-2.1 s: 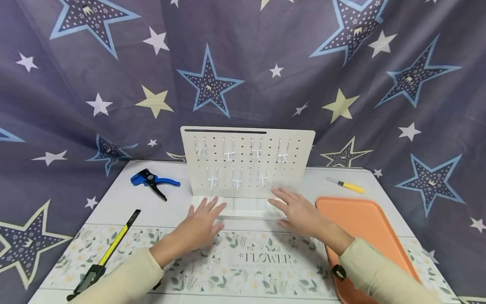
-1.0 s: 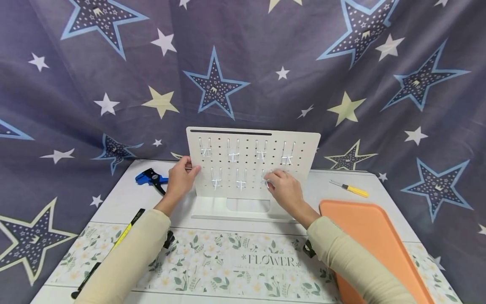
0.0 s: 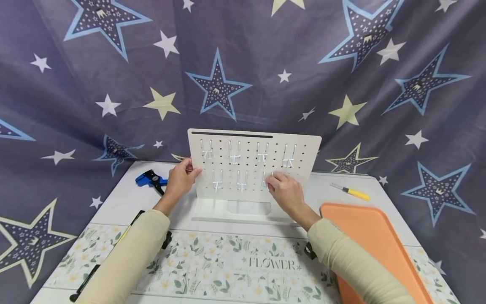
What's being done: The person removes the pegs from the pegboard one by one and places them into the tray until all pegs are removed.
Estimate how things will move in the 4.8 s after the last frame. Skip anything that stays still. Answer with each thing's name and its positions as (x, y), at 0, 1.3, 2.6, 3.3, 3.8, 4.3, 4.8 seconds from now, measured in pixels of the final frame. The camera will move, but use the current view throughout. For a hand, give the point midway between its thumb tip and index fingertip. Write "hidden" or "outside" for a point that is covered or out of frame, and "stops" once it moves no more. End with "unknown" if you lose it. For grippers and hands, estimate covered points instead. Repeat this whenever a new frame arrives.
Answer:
white wire peg hook: (267, 180) (322, 204) (333, 214) stops
right hand: (263, 181) (318, 203) (327, 212) (314, 191) (269, 191) (243, 185) (238, 184)

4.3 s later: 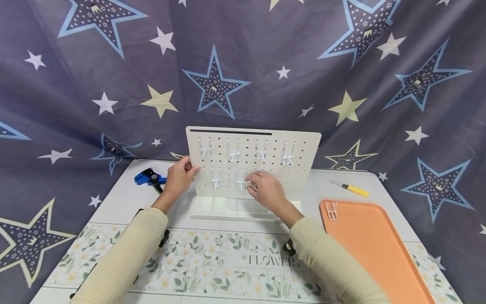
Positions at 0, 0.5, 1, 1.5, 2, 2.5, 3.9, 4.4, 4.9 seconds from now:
white wire peg hook: (241, 180) (240, 180) (240, 180) (240, 179) (253, 183) (272, 188) (349, 209) (346, 215) (346, 215)
right hand: (243, 183) (237, 182) (238, 182) (238, 183) (250, 186) (269, 191) (344, 207) (340, 216) (341, 216)

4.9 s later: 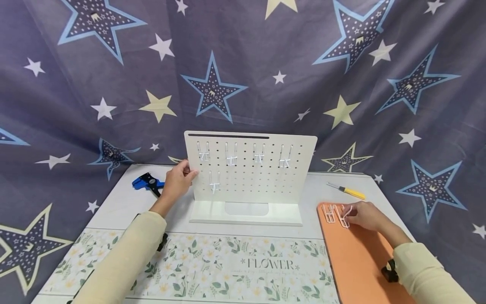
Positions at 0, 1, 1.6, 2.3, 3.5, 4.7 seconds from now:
right hand: (338, 218) (315, 188) (271, 191) (230, 185) (211, 184) (219, 188)

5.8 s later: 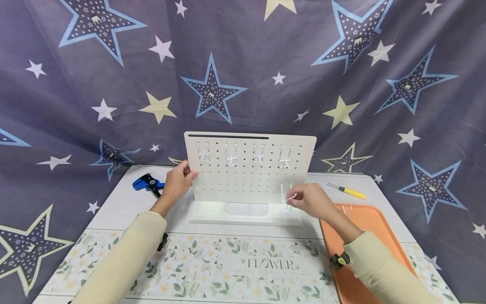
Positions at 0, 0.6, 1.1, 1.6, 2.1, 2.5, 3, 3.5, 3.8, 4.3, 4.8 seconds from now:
white wire peg hook: (286, 196) (342, 189) (360, 211) (356, 217) stops
right hand: (282, 202) (338, 191) (355, 209) (350, 218) (351, 218) (354, 216) (346, 182) (308, 165) (290, 163) (281, 160) (281, 161)

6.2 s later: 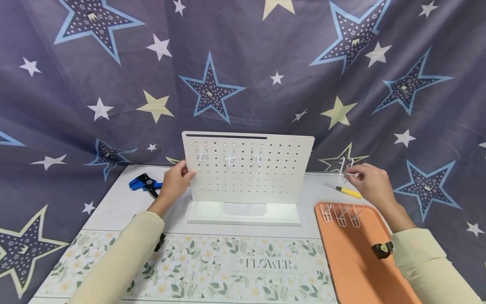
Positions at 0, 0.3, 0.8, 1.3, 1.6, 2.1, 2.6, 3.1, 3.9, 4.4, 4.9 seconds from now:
white wire peg hook: (345, 170) (364, 183) (372, 208) (367, 217) stops
right hand: (340, 175) (359, 186) (365, 209) (361, 218) (362, 219) (367, 212) (361, 184) (331, 174) (271, 161) (255, 157) (255, 156)

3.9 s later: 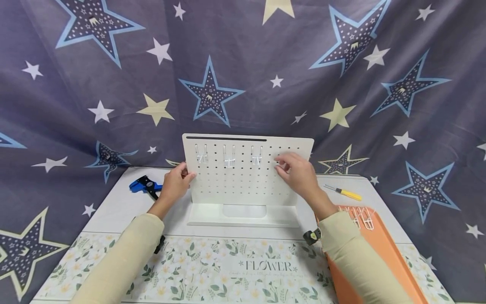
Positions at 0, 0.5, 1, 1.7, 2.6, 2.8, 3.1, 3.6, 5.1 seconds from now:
white wire peg hook: (256, 156) (257, 157) (257, 157) (257, 157) (289, 177) (303, 188) (317, 204) (332, 227) (333, 240)
right hand: (271, 163) (255, 159) (254, 158) (255, 158) (286, 181) (300, 190) (313, 204) (325, 226) (334, 225)

